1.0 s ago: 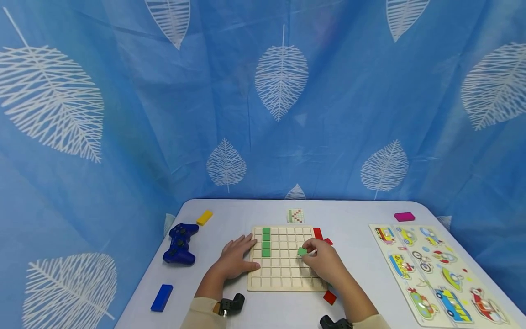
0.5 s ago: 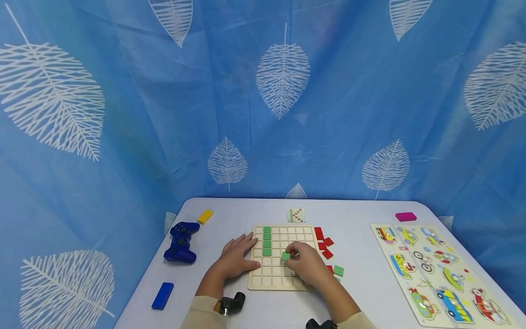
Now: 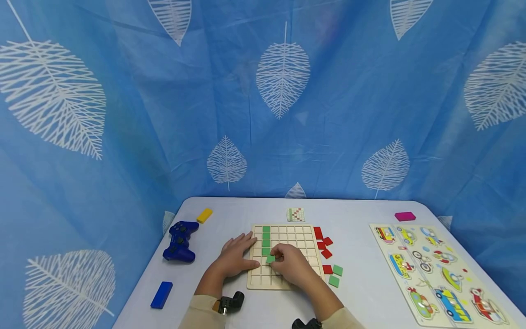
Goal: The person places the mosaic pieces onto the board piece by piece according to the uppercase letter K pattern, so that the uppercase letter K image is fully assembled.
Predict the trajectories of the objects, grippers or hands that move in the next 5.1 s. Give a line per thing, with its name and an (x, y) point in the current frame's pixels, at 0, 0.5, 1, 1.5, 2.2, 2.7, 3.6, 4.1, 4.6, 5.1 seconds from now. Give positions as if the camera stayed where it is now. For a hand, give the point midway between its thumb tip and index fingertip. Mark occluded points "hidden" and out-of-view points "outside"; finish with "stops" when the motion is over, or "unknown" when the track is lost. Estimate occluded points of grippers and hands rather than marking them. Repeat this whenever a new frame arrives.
right hand: (272, 262) (269, 265) (269, 264) (270, 264) (271, 263) (279, 266) (329, 263) (338, 275) stops

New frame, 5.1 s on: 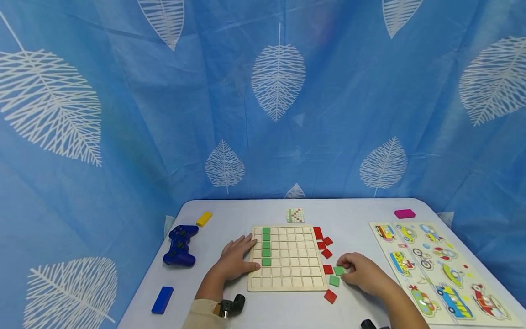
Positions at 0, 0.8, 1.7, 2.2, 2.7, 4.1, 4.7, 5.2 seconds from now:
green square tile: (339, 271) (320, 264) (276, 269) (268, 268) (267, 270) stops
right hand: (341, 275) (323, 268) (278, 273) (270, 271) (269, 275) (270, 270) (301, 259) (328, 262)

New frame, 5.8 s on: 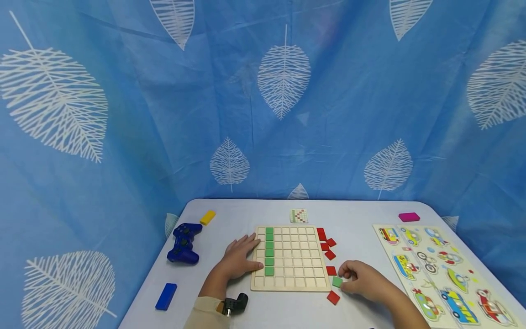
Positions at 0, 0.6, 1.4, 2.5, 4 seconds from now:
green square tile: (338, 282) (337, 282) (338, 280) (298, 275) (269, 282)
right hand: (342, 285) (342, 287) (341, 285) (299, 280) (272, 287)

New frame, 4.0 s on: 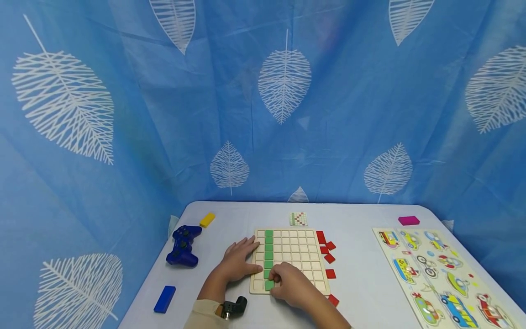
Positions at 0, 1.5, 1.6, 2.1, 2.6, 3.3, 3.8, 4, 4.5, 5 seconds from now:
red square tile: (330, 273) (330, 273) (330, 273) (330, 273) (330, 273) (330, 273) (331, 274) (331, 274) (330, 265) (305, 257)
right hand: (272, 291) (269, 288) (269, 285) (271, 282) (305, 263) (336, 272) (336, 277) (336, 278) (335, 270) (311, 259)

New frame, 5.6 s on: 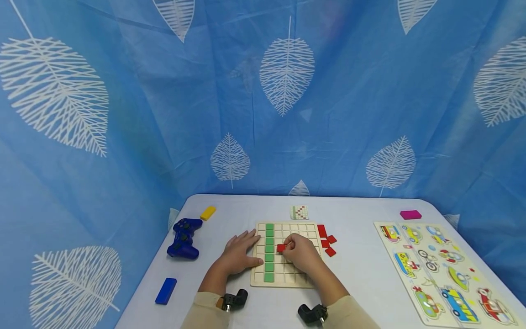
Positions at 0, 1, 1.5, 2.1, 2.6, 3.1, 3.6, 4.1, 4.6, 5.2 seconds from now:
right hand: (286, 251) (284, 252) (284, 251) (296, 241) (329, 226) (331, 227) (332, 224) (331, 227) (331, 228) (314, 223)

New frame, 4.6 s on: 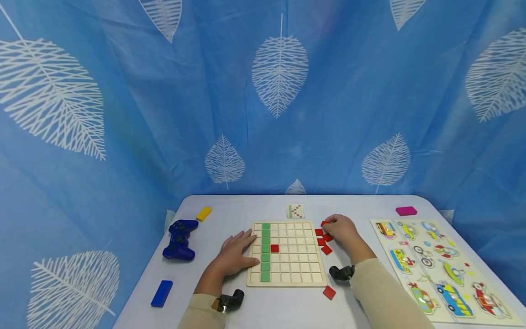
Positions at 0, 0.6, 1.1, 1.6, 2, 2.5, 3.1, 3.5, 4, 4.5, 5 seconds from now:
red square tile: (325, 223) (310, 220) (292, 226) (285, 236) (283, 239) stops
right hand: (328, 227) (311, 222) (292, 228) (285, 239) (284, 241) (284, 242) (284, 243) (286, 236) (322, 228) (332, 238) (330, 240)

